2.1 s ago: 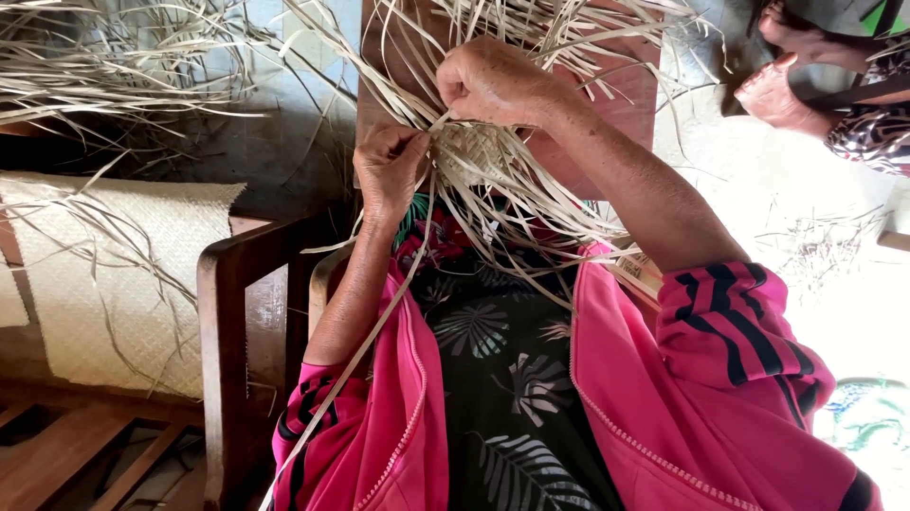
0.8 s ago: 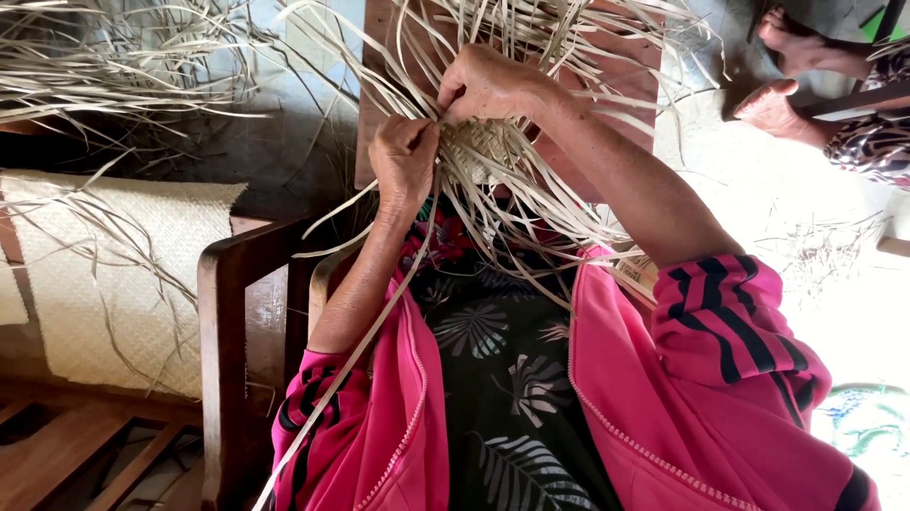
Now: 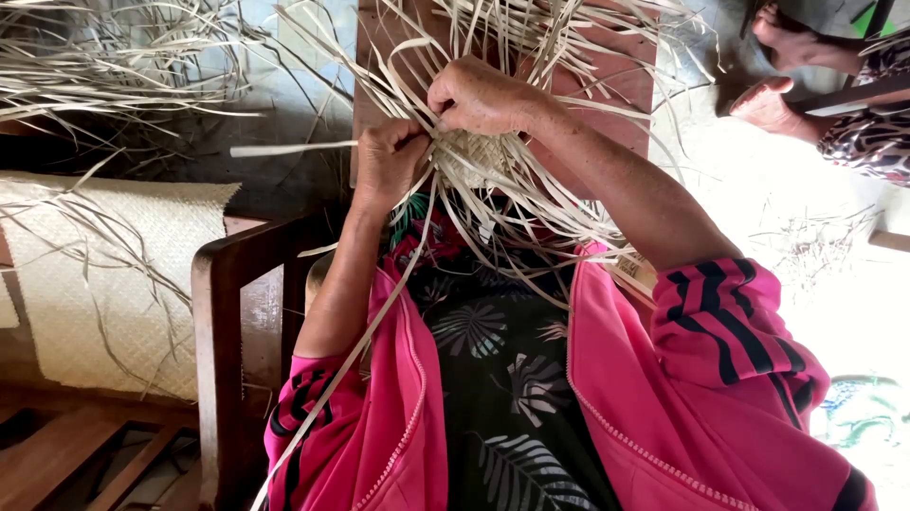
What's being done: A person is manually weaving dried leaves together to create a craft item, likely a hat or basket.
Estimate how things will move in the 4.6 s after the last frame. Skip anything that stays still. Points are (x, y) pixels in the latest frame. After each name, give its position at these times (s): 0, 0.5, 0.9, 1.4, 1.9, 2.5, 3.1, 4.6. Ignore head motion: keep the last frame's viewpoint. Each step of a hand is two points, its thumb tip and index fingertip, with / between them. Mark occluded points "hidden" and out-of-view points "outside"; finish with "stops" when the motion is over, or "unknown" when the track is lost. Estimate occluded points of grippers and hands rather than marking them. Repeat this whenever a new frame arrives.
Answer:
partly woven dried-leaf piece with loose strands: (473, 150) (471, 154) (472, 154) (468, 158) (464, 150) (471, 156) (469, 151) (496, 149)
left hand: (427, 138)/(421, 159) (438, 132)/(442, 131) (442, 130)/(442, 131) (439, 127)/(443, 137) (437, 131)/(441, 127) (451, 129)/(449, 140) (441, 119)/(446, 136) (468, 125)/(459, 130)
right hand: (435, 130)/(450, 127) (425, 119)/(437, 132) (429, 137)/(446, 137) (435, 108)/(446, 117) (463, 150)/(460, 146) (435, 131)/(430, 148) (445, 125)/(458, 123) (472, 193)/(474, 173)

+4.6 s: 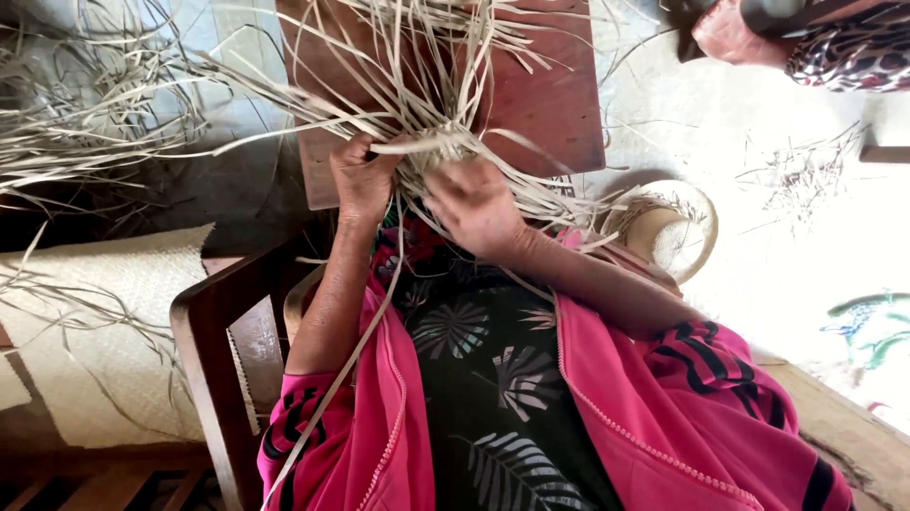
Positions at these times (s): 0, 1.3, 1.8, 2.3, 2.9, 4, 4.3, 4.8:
partly woven dried-leaf piece with loose strands: (444, 149) (401, 145) (400, 146) (397, 152) (422, 136) (458, 103) (452, 105) (447, 130)
left hand: (410, 131)/(402, 137) (307, 140)/(292, 148) (341, 140)/(349, 134) (379, 107)/(375, 139) (405, 71)/(368, 98) (303, 81)/(277, 58) (385, 125)/(405, 159) (414, 15)/(408, 54)
right hand: (429, 198)/(426, 178) (493, 202)/(464, 165) (492, 203)/(464, 167) (376, 190)/(405, 94) (392, 191)/(440, 101) (484, 160)/(501, 85) (471, 163)/(488, 85) (463, 194)/(460, 186)

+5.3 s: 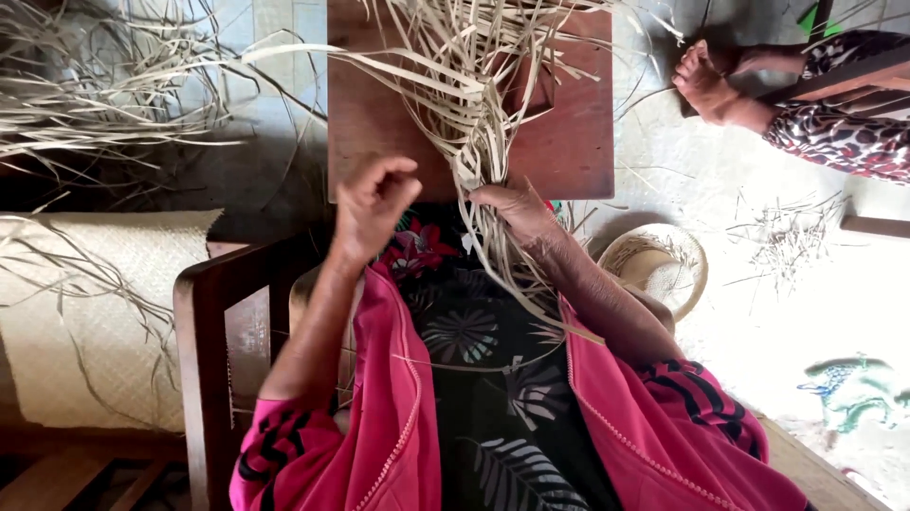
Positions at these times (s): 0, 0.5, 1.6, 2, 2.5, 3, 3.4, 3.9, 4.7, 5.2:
partly woven dried-leaf piece with loose strands: (476, 149) (462, 159) (447, 164) (442, 159) (441, 154) (435, 158) (437, 159) (424, 146) (430, 139) (418, 142)
left hand: (418, 180)/(414, 168) (439, 177)/(418, 169) (349, 118)/(330, 98) (392, 174)/(385, 168) (418, 152)/(403, 143) (343, 111)/(337, 95) (392, 167)/(385, 170) (384, 146)/(371, 141) (395, 135)/(377, 154) (313, 139)/(339, 162)
right hand: (461, 199)/(459, 178) (427, 219)/(436, 193) (434, 215)/(427, 229) (424, 216)/(425, 213) (417, 216)/(421, 209) (415, 216)/(409, 229) (415, 220)/(417, 213) (486, 221)/(494, 200) (463, 193)/(446, 180) (550, 107)/(542, 92)

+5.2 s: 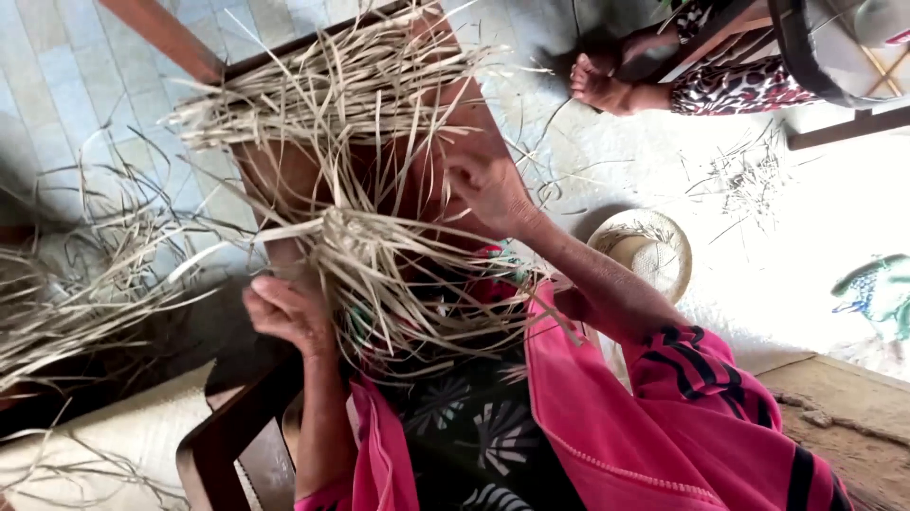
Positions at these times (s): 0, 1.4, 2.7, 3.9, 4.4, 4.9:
single long dried leaf strip: hidden hidden hidden hidden (480, 84) (569, 54)
left hand: (250, 283)/(281, 291) (437, 147)/(403, 100) (432, 160)/(405, 92) (435, 162)/(406, 98) (436, 161)/(406, 98) (435, 159)/(415, 93)
right hand: (445, 175)/(433, 166) (513, 70)/(511, 80) (532, 79)/(528, 77) (507, 102)/(508, 92) (500, 81)/(498, 81) (771, 19)/(827, 7)

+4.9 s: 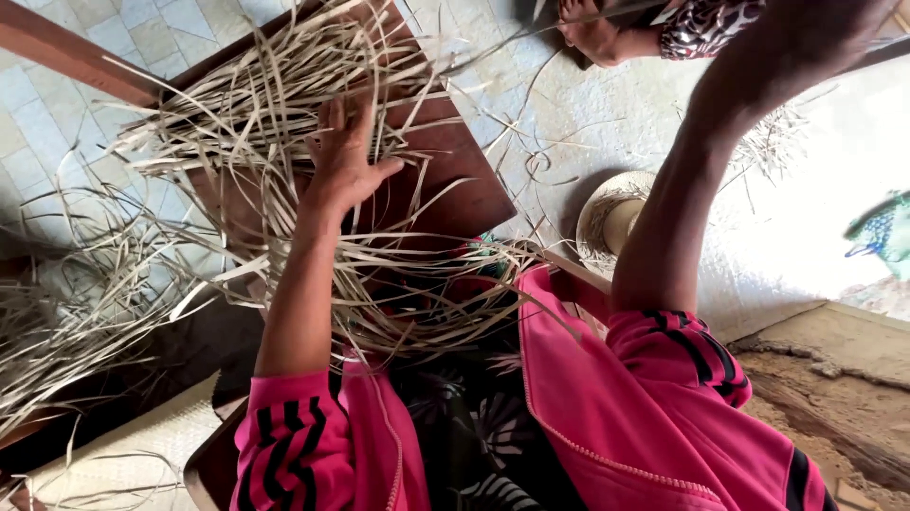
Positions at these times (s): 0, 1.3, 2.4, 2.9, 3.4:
single long dried leaf strip: (519, 38) (309, 319) (347, 297) (319, 305) hidden
left hand: (399, 161)/(366, 91) (212, 415)/(247, 417) (345, 306)/(351, 306) (261, 302)/(270, 302) (244, 333)/(217, 294)
right hand: outside (383, 226)/(384, 227) (363, 301)/(355, 304) (377, 308)/(382, 322) (365, 305)/(379, 314)

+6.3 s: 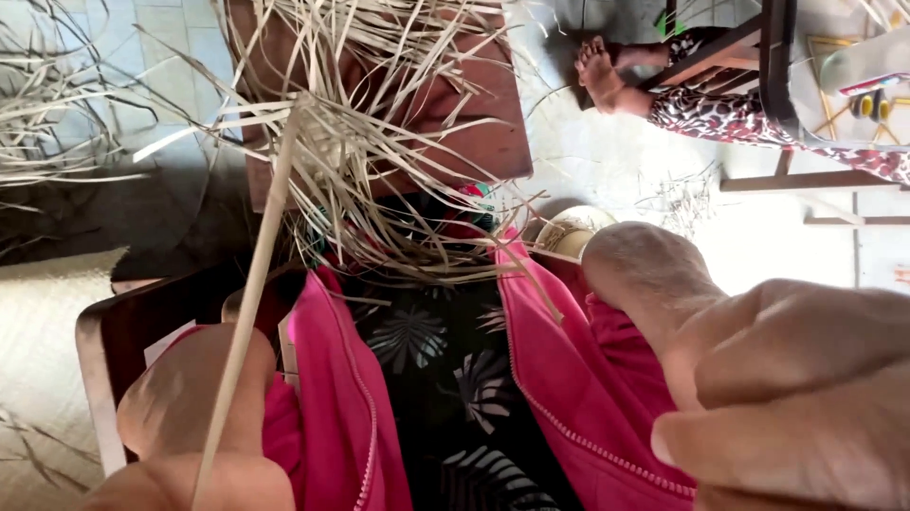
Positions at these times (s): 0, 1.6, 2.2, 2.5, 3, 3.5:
single long dried leaf strip: hidden hidden (431, 256) (399, 242) (352, 222) (309, 204)

